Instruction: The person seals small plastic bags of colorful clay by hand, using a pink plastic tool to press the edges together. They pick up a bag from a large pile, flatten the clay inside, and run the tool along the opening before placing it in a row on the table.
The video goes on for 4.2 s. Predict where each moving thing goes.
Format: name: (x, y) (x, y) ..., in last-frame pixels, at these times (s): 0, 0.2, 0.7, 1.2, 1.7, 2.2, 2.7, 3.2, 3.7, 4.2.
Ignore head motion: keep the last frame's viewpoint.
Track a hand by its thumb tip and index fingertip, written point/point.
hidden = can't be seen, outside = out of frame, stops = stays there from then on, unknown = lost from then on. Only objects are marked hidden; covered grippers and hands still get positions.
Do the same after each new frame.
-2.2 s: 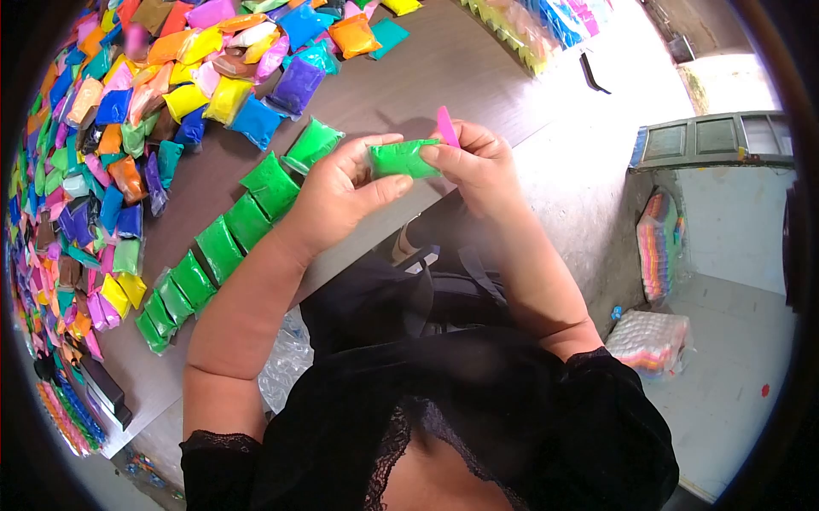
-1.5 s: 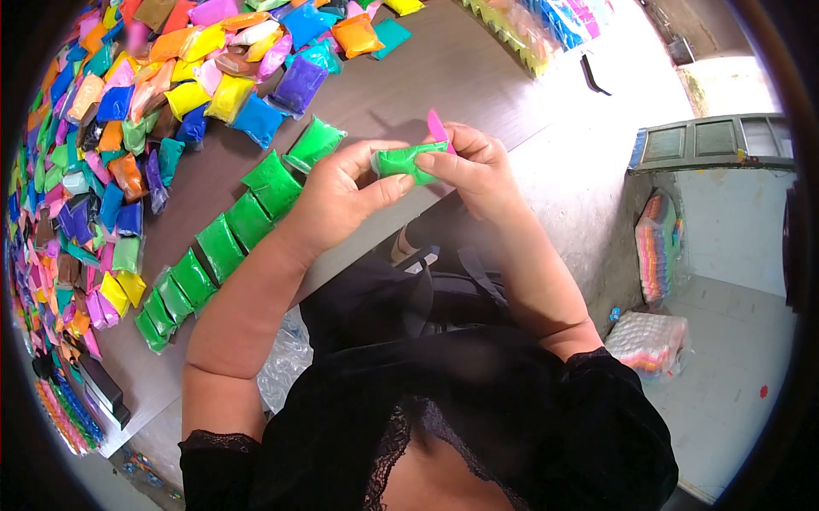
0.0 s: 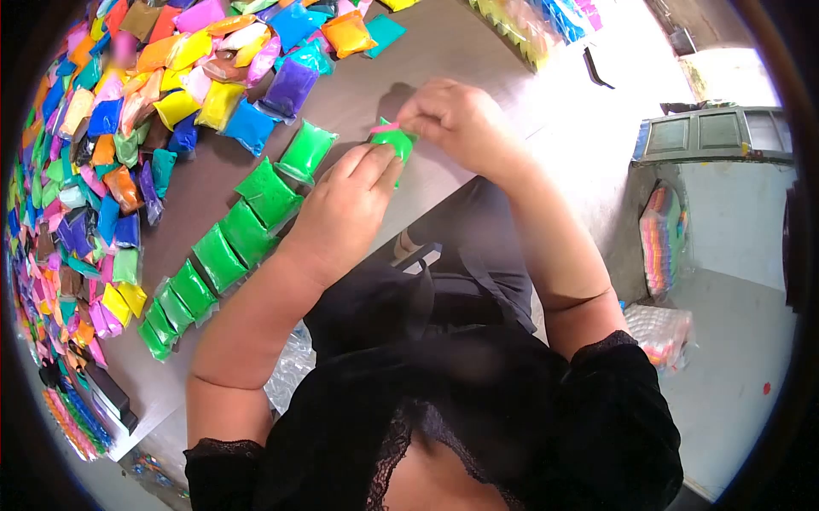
pink plastic tool: (390, 128) (409, 93) (412, 145) (409, 99) (411, 113) (405, 115) (436, 135) (420, 147) (433, 130) (417, 157)
small bag of green clay: (392, 148) (388, 148) (394, 148) (399, 150) (399, 149) (399, 150) (408, 146) (400, 158) stops
left hand: (383, 190)/(393, 165) (382, 191)/(394, 162) (387, 197)/(403, 161) (388, 197)/(403, 159) (387, 197)/(405, 159) (389, 194)/(407, 155) (389, 185)/(410, 151) (385, 195)/(405, 160) (386, 193)/(407, 160) (396, 203)/(410, 167)
right hand: (412, 116)/(410, 113) (424, 104)/(425, 96) (428, 155)/(426, 147) (426, 105)/(423, 99) (425, 117)/(423, 114) (420, 118)/(415, 112) (448, 146)/(444, 147) (440, 151)/(440, 147) (446, 136)/(448, 130) (439, 162)/(442, 155)

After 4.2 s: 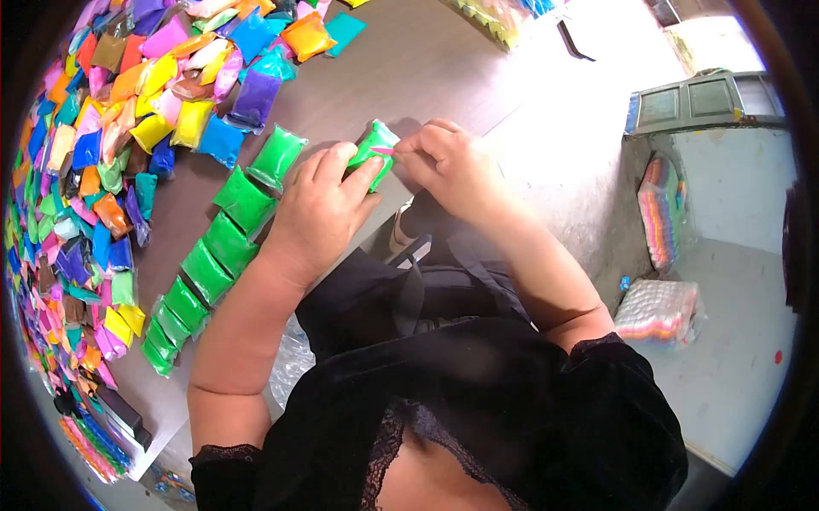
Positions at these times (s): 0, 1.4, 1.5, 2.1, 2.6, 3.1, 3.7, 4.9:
pink plastic tool: (385, 151) (402, 103) (406, 99) (352, 156) (356, 126) (379, 119) (346, 153) (350, 148)
small bag of green clay: (372, 153) (405, 58) stops
small bag of green clay: (276, 157) (347, 159) (350, 161) (346, 157) (350, 155) (348, 159) stops
left hand: (369, 200)/(378, 162) (357, 183)/(336, 141) (364, 196)/(356, 153) (342, 203)/(348, 169) (341, 216)/(348, 175) (343, 214)/(348, 172) (342, 212)/(354, 180) (343, 220)/(351, 181)
right hand: (409, 154)/(411, 146) (401, 118)/(406, 115) (405, 112)/(409, 112) (374, 167)/(372, 156) (374, 134)/(375, 129) (394, 127)/(394, 122) (363, 157)/(367, 149) (366, 137)/(367, 130)

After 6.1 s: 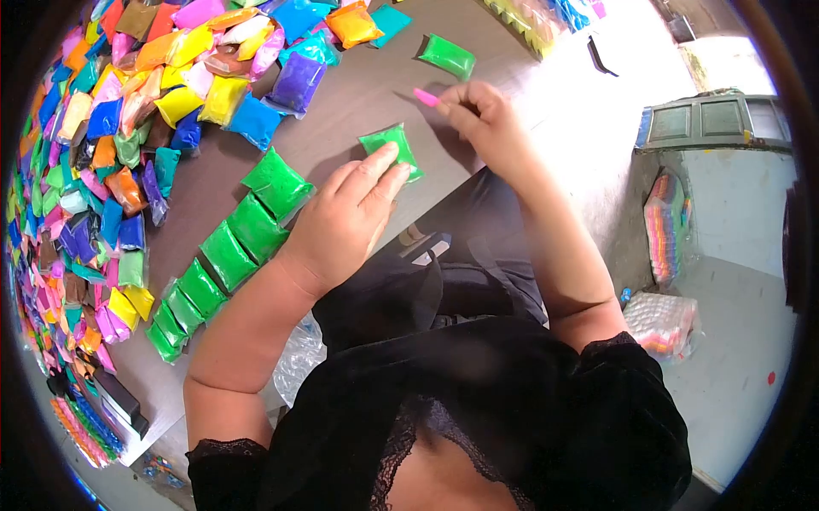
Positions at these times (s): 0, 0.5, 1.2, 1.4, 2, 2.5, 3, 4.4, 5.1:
pink plastic tool: (429, 98) (406, 130) (406, 126) (401, 131) (386, 137) (427, 134) (412, 121) (415, 113) (424, 105)
right hand: (442, 104)/(445, 102) (417, 138)/(427, 138) (422, 136)/(427, 135) (418, 136)/(424, 136) (407, 134)/(412, 133) (439, 146)/(441, 147) (426, 123)/(431, 120) stops

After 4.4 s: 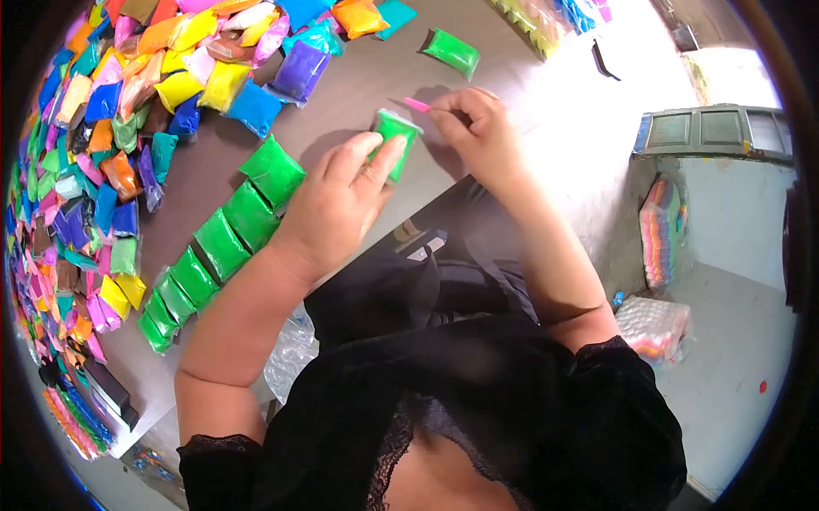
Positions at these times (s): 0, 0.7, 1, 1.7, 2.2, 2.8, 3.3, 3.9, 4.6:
pink plastic tool: (418, 106) (428, 98) (437, 107) (408, 139) (411, 135) (391, 146) (399, 145) (406, 120) (410, 111)
small bag of green clay: (393, 144) (393, 140) (394, 141) (376, 167) (384, 158) (383, 156) (383, 145) (388, 145) (390, 146)
left hand: (379, 193)/(393, 153) (381, 196)/(393, 169) (378, 199)/(393, 169) (366, 175)/(362, 128) (381, 202)/(392, 172) (377, 200)/(391, 172) (384, 205)/(396, 168) stops
right hand: (433, 118)/(437, 114) (435, 117)/(438, 115) (439, 123)/(439, 110) (398, 163)/(397, 168) (434, 142)/(436, 136) (407, 155)/(414, 150) (417, 150)/(422, 144) (419, 127)/(428, 128) (424, 118)/(431, 119)

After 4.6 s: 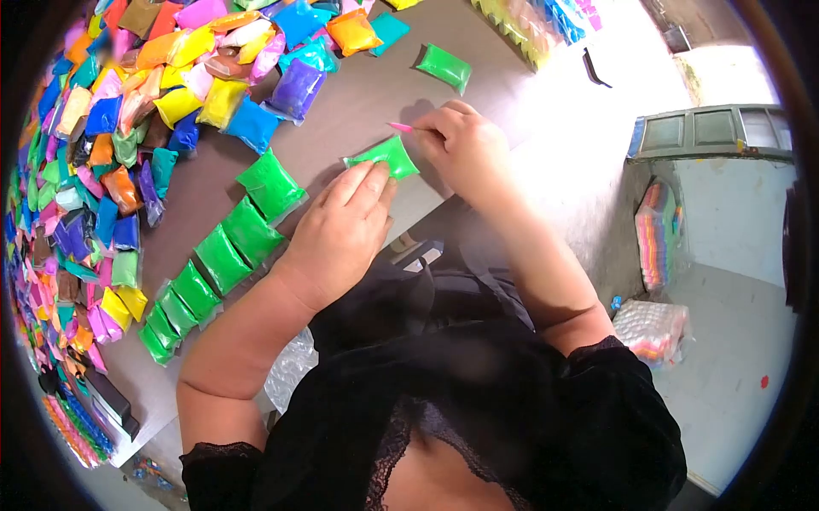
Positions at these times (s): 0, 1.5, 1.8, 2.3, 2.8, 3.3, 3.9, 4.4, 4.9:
pink plastic tool: (403, 128) (400, 175) (406, 158) (392, 142) (372, 160) (386, 113) (417, 149) (445, 150) (440, 158)
small bag of green clay: (384, 162) (381, 177) (375, 174) (374, 174) (372, 172) (375, 170) (387, 184) (391, 190) (389, 191)
left hand: (382, 222)/(392, 183) (355, 198)/(370, 172) (373, 213)/(382, 183) (373, 210)/(383, 182) (368, 216)/(380, 188) (370, 219)/(380, 190) (384, 221)/(377, 202) (379, 212)/(382, 182) (381, 212)/(383, 184)
right hand: (417, 135)/(424, 135) (418, 185)/(422, 179) (420, 170)/(426, 163) (405, 152)/(409, 151) (394, 164)/(395, 155) (397, 121)/(401, 107) (397, 167)/(408, 170) (425, 175)/(415, 178) (415, 180)/(413, 187)

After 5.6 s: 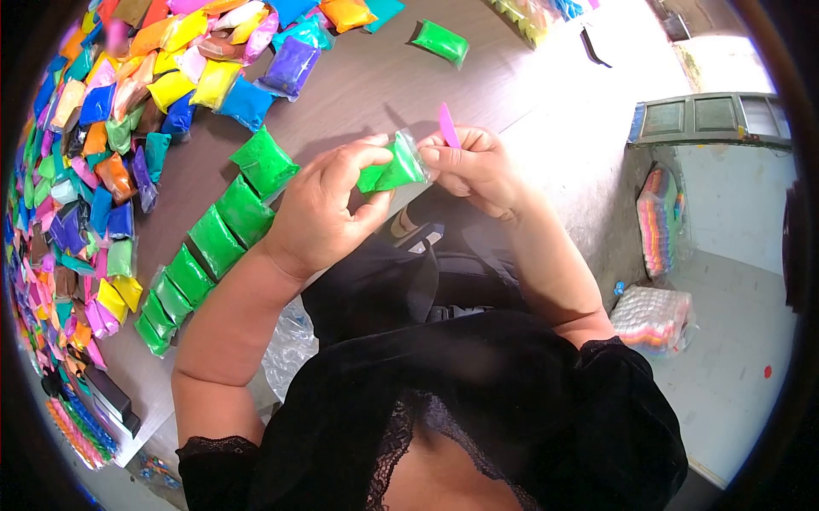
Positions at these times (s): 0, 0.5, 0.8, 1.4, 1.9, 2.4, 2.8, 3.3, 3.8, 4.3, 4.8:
pink plastic tool: (449, 128) (435, 137) (415, 156) (413, 153) (459, 154) (400, 160) (403, 166) (399, 180) (426, 200) (416, 137) (413, 137)
small bag of green clay: (392, 165) (393, 173) (379, 170) (375, 167) (379, 165) (376, 166) (376, 166) (378, 166) (379, 170) (377, 177) (380, 177)
left hand: (379, 188)/(381, 152) (379, 194)/(394, 159) (376, 191)/(394, 162) (378, 190)/(389, 163) (378, 189)/(388, 164) (376, 189)/(388, 164) (375, 189)/(387, 161) (378, 191)/(388, 166) (383, 194)/(392, 167) (388, 193)/(388, 152) (391, 200)/(381, 138)
right hand: (425, 148)/(417, 157) (413, 160)/(411, 166) (405, 169)/(412, 168) (428, 161)/(431, 161) (470, 165)/(471, 158) (414, 165)/(421, 161) (426, 169)/(415, 162) (424, 174)/(412, 175) (446, 191)/(437, 186) (408, 153)/(405, 157) (408, 162)/(403, 166)

